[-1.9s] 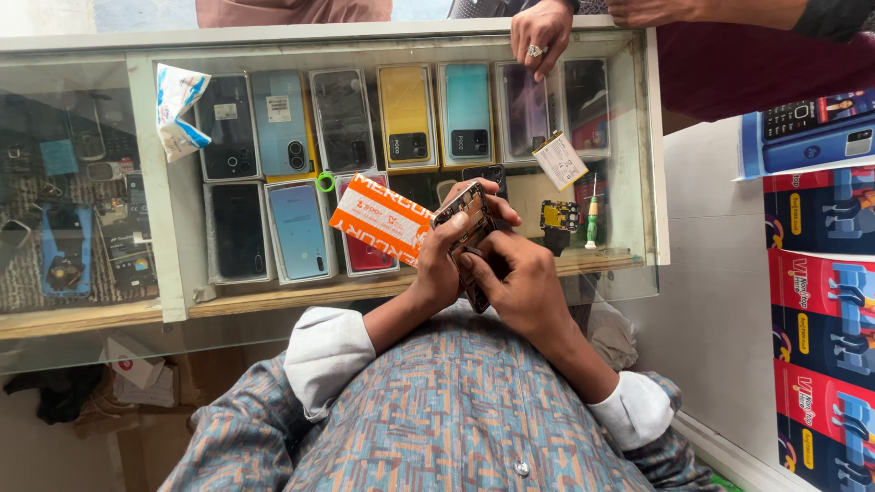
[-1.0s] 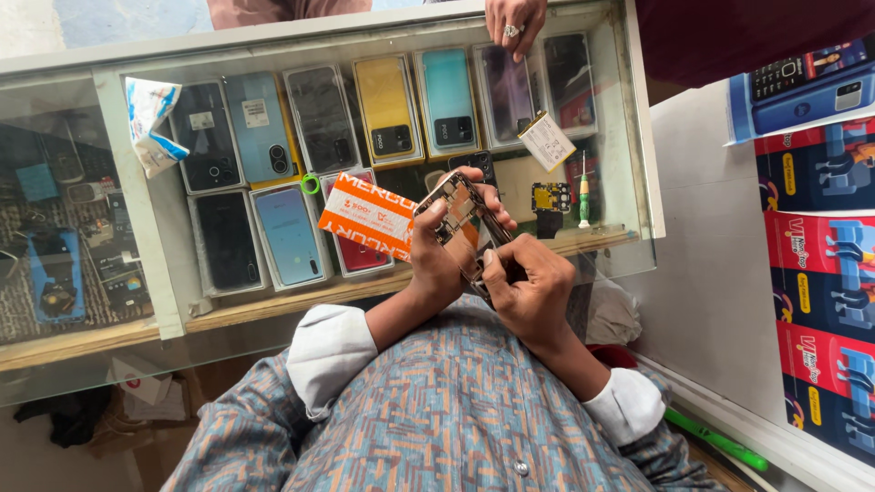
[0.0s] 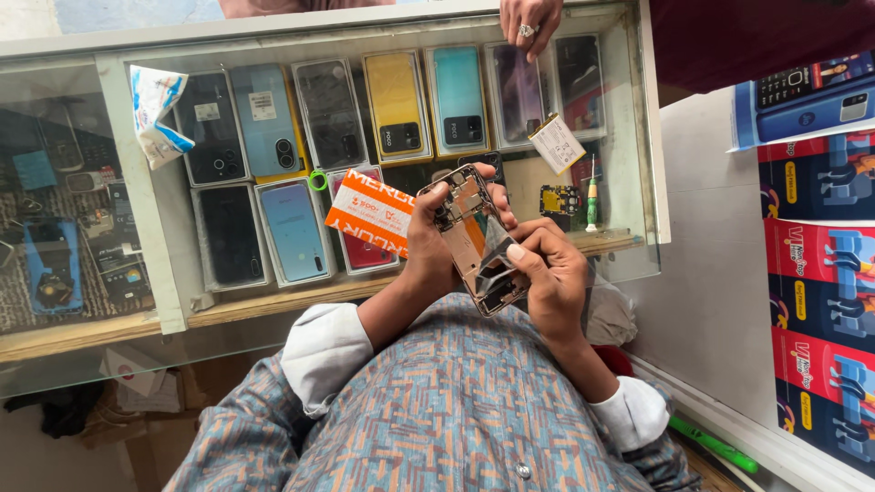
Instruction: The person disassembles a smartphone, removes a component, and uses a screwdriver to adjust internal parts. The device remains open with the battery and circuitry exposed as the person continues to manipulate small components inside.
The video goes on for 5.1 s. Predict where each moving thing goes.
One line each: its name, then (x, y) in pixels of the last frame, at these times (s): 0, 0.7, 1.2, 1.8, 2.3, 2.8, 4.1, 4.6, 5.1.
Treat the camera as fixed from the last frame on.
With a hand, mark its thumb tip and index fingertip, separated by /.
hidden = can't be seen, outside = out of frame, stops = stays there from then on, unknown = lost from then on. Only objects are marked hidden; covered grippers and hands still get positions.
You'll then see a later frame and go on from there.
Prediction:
opened smartphone with exposed circuitry: (477, 238) (466, 236) (472, 250) (477, 261) (476, 254) (478, 249) (470, 245) stops
clear and black adhesive film: (495, 250) (484, 257) (483, 260) (487, 281) (483, 285) (480, 275) (477, 282) (474, 290) (475, 276)
left hand: (443, 183)/(489, 172) (444, 189)/(487, 169) (458, 200)/(502, 195) (460, 203)/(512, 212) (454, 194)/(508, 201) (446, 188)/(513, 199) (432, 185)/(501, 197) (433, 189)/(496, 195) (425, 182)/(497, 187)
right hand: (515, 246)/(517, 261) (513, 265)/(482, 239) (501, 247)/(490, 239) (516, 279)/(501, 266) (505, 280)/(505, 273) (498, 261)/(494, 246) (502, 268)/(494, 262) (498, 284)/(496, 264) (485, 287)/(496, 250)

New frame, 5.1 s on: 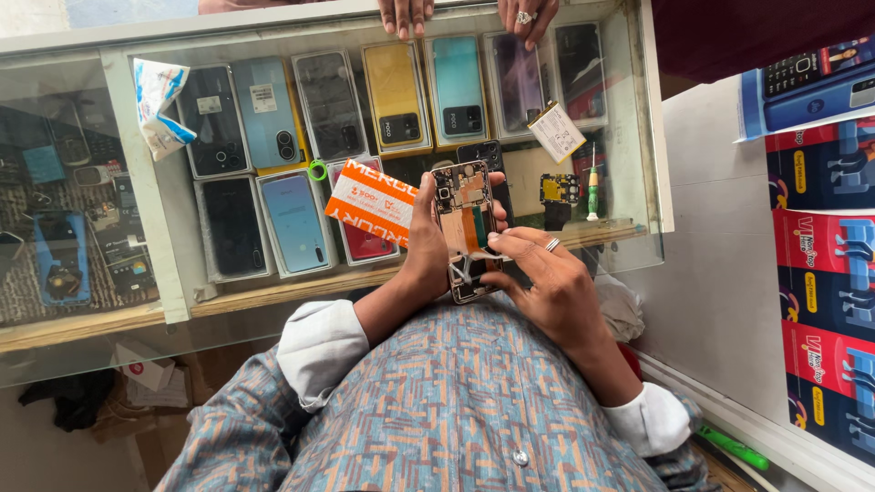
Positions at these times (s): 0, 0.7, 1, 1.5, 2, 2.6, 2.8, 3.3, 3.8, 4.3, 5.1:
opened smartphone with exposed circuitry: (466, 231) (467, 226) (469, 229) (472, 231) (468, 222) (468, 219) (469, 215) (477, 224) (483, 230) stops
clear and black adhesive film: (474, 265) (472, 267) (474, 270) (477, 274) (475, 278) (475, 280) (475, 283) (481, 295) (488, 298) (491, 302) (509, 313)
left hand: (425, 172)/(498, 177) (424, 172)/(492, 171) (430, 174)/(495, 177) (434, 177)/(496, 181) (426, 170)/(501, 170) (424, 171)/(497, 165) (418, 168)/(498, 161) (428, 163)/(511, 169) (434, 164)/(516, 175) stops
right hand: (485, 276)/(496, 239) (499, 269)/(488, 234) (497, 271)/(490, 242) (497, 275)/(492, 242) (500, 287)/(496, 264) (486, 272)/(472, 254) (497, 274)/(477, 256) (501, 285)/(482, 273) (501, 286)/(487, 279) (488, 299)/(489, 281) (496, 280)/(512, 278)

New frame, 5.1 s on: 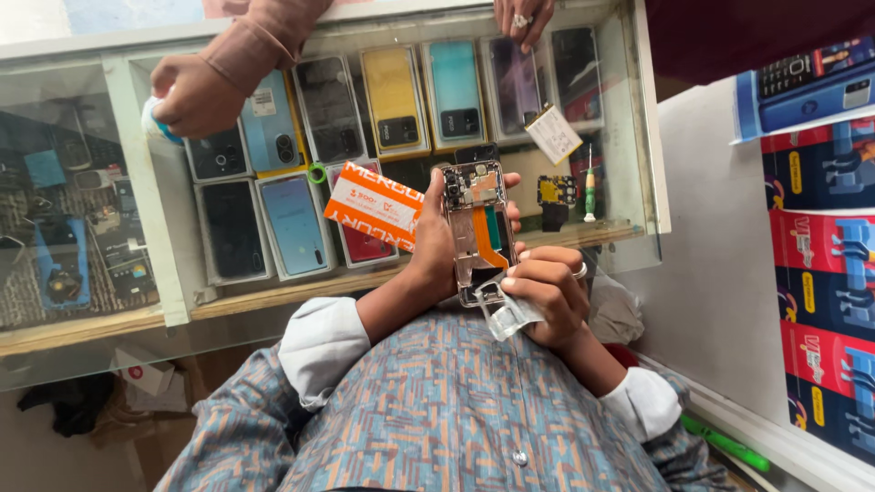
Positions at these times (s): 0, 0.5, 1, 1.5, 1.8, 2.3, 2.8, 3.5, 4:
opened smartphone with exposed circuitry: (480, 232) (471, 227) (452, 224) (440, 217) (456, 216) (459, 216) (462, 217) (461, 211) (469, 197)
clear and black adhesive film: (507, 313) (598, 269) (638, 220) (690, 185) (654, 181) (639, 185) (618, 174) stops
left hand: (433, 170)/(512, 179) (420, 162)/(504, 168) (400, 164)/(482, 167) (384, 160)/(467, 157) (398, 154)/(485, 152) (401, 155)/(488, 151) (411, 152)/(496, 156) (408, 147)/(493, 150) (424, 131)/(505, 140)
right hand: (494, 281)/(510, 279) (579, 245)/(597, 240) (614, 204)/(641, 196) (688, 163)/(698, 170) (645, 155)/(658, 157) (618, 179)/(675, 157) (665, 162)/(775, 140) (654, 104)/(797, 81) (626, 249)/(633, 245)

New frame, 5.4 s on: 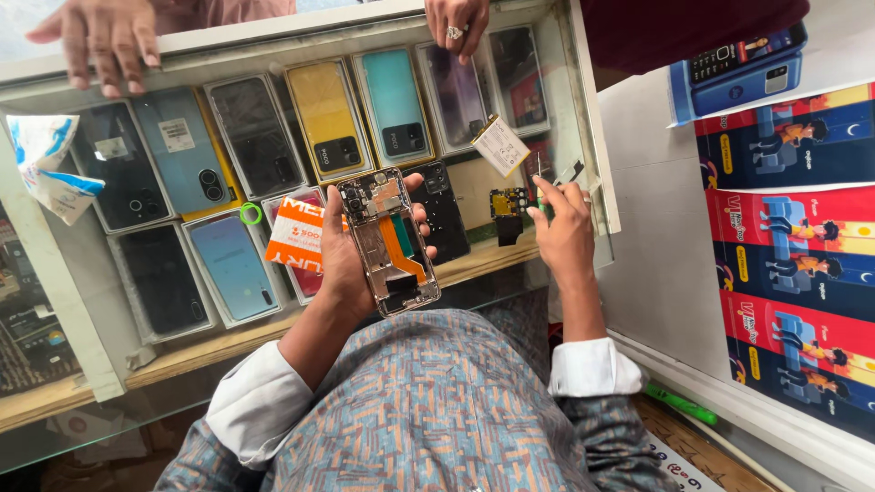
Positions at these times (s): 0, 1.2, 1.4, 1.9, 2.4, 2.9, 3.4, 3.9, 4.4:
opened smartphone with exposed circuitry: (387, 242) (444, 207) (449, 206) (439, 199) (431, 202) (422, 205) (421, 211) (418, 211) (423, 218)
left hand: (328, 183)/(417, 178) (407, 145)/(482, 161) (412, 144)/(485, 160) (400, 133)/(473, 146) (389, 132)/(469, 146) (372, 136)/(457, 144) (371, 140)/(459, 150) (360, 146)/(457, 146) (366, 154)/(455, 152)
right hand: (531, 213)/(536, 178) (414, 272)/(425, 189) (418, 269)/(431, 190) (415, 296)/(430, 221) (624, 477)/(584, 408) outside outside (529, 331)/(543, 329) (501, 265)/(489, 256)

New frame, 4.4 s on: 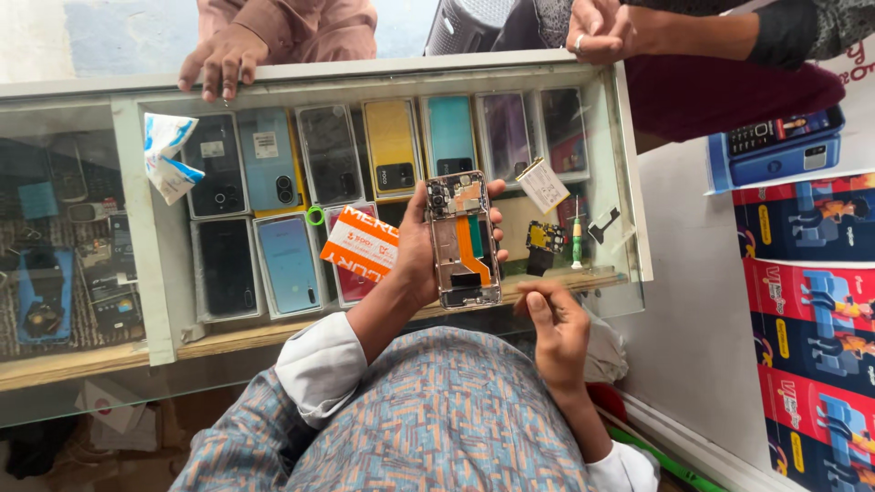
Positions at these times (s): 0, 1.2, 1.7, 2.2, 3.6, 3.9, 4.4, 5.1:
opened smartphone with exposed circuitry: (462, 241) (457, 245) (464, 254) (458, 252) (425, 277) (403, 268) (417, 268) (429, 271)
small green screwdriver: (577, 236) (577, 236) (577, 236) (577, 236) (577, 236) (576, 237) (591, 236) (509, 253)
left hand: (420, 177)/(499, 186) (417, 184)/(487, 191) (426, 191)/(494, 201) (421, 192)/(487, 199) (419, 210)/(480, 238) (390, 209)/(448, 218) (394, 196)/(463, 214) (414, 206)/(471, 226)
right hand: (531, 294)/(520, 287) (466, 321)/(455, 255) (462, 326)/(471, 255) (613, 301)/(543, 232) (496, 235)/(496, 232) (562, 243)/(585, 245) (589, 241)/(592, 233) (511, 256)/(517, 242)

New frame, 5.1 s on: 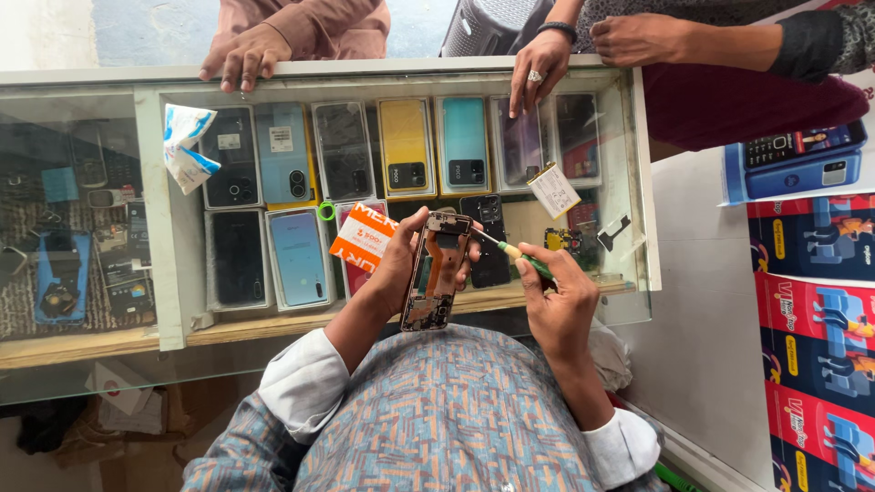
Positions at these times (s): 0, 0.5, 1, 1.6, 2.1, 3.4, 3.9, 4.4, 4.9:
left hand: (424, 205)/(480, 227) (436, 216)/(481, 231) (458, 220)/(487, 253) (447, 222)/(472, 247) (443, 222)/(468, 247) (446, 217)/(468, 254) (448, 220)/(471, 245) (456, 224)/(479, 250) (446, 210)/(475, 238)
right hand: (519, 259)/(525, 246) (519, 255)/(526, 249) (511, 254)/(522, 248) (509, 251)/(506, 245) (500, 255)/(504, 242) (496, 257)/(500, 244) (506, 262)/(509, 249) (514, 265)/(522, 250) (512, 267)/(520, 257)

